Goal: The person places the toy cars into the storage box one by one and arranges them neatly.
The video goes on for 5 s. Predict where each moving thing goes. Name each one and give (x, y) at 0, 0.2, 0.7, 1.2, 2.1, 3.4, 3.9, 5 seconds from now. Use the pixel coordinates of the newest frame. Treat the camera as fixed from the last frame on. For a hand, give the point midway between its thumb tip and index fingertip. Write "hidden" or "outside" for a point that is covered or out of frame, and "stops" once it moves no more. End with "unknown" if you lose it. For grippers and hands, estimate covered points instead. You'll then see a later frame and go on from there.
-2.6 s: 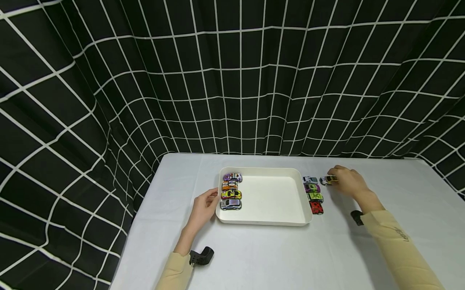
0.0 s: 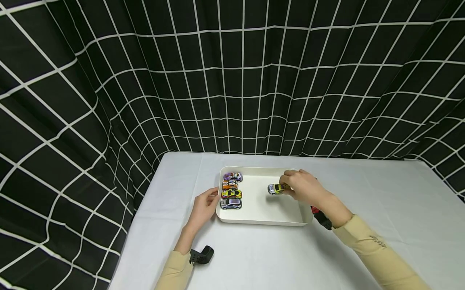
yellow and white toy car: (278, 189) (267, 193) (245, 204) (231, 213) stops
right hand: (288, 191) (276, 196) (254, 206) (242, 213) (237, 213) (281, 202) (309, 201) (319, 209)

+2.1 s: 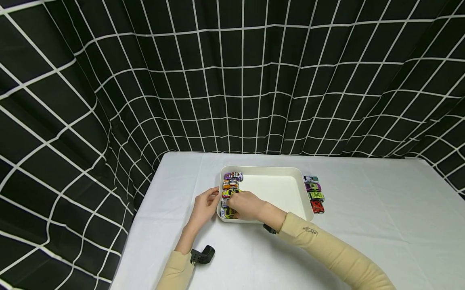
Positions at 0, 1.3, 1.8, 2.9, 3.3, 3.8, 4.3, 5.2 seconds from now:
red toy car: (317, 207) (317, 207) (317, 207) (318, 206) (318, 207) (318, 206) (320, 198) (289, 185)
right hand: (238, 213) (282, 201) (310, 200) (320, 208) (320, 208) (322, 207) (327, 199) (295, 186)

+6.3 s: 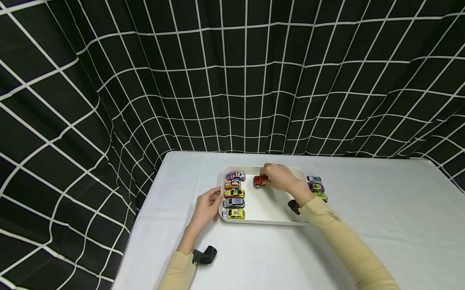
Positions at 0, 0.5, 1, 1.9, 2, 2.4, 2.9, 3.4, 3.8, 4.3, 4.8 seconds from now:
right hand: (268, 182) (262, 178) (260, 176) (262, 176) (263, 176) (276, 176) (303, 180) (324, 189) (325, 195) stops

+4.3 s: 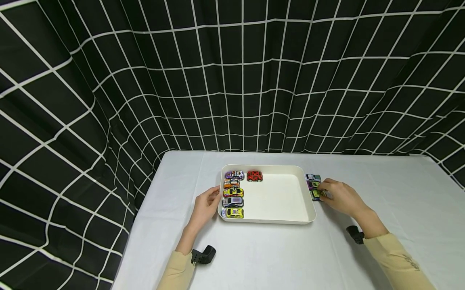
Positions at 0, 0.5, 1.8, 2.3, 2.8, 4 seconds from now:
lime green and blue toy car: (318, 195) (318, 194) (303, 180) (279, 179) (263, 184) (256, 185)
right hand: (323, 195) (324, 195) (313, 180) (289, 181) (272, 184) (264, 186)

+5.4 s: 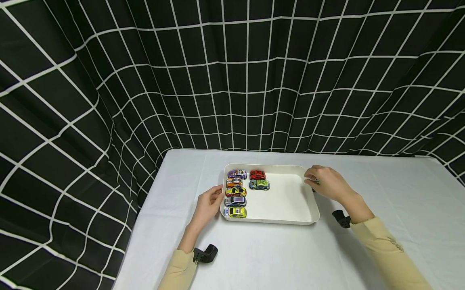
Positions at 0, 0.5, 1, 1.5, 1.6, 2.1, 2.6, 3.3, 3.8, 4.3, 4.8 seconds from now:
purple and green toy car: (318, 187) (318, 187) (318, 186) (318, 186) (318, 187) (319, 185) (319, 180) (294, 180) (273, 187) (261, 192) (259, 193)
right hand: (310, 181) (322, 184) (324, 185) (323, 187) (323, 187) (325, 186) (329, 180) (303, 181) (283, 187) (271, 193) (268, 194)

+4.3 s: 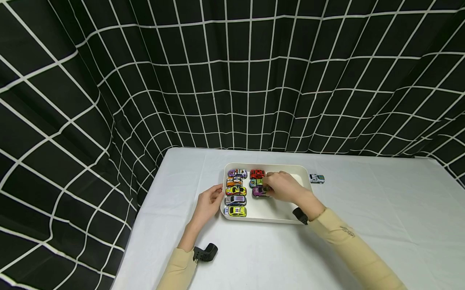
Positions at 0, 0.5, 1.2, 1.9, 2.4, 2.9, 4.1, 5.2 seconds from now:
right hand: (272, 193) (269, 194) (268, 195) (285, 180) (309, 177) (320, 178) (321, 178) (326, 176)

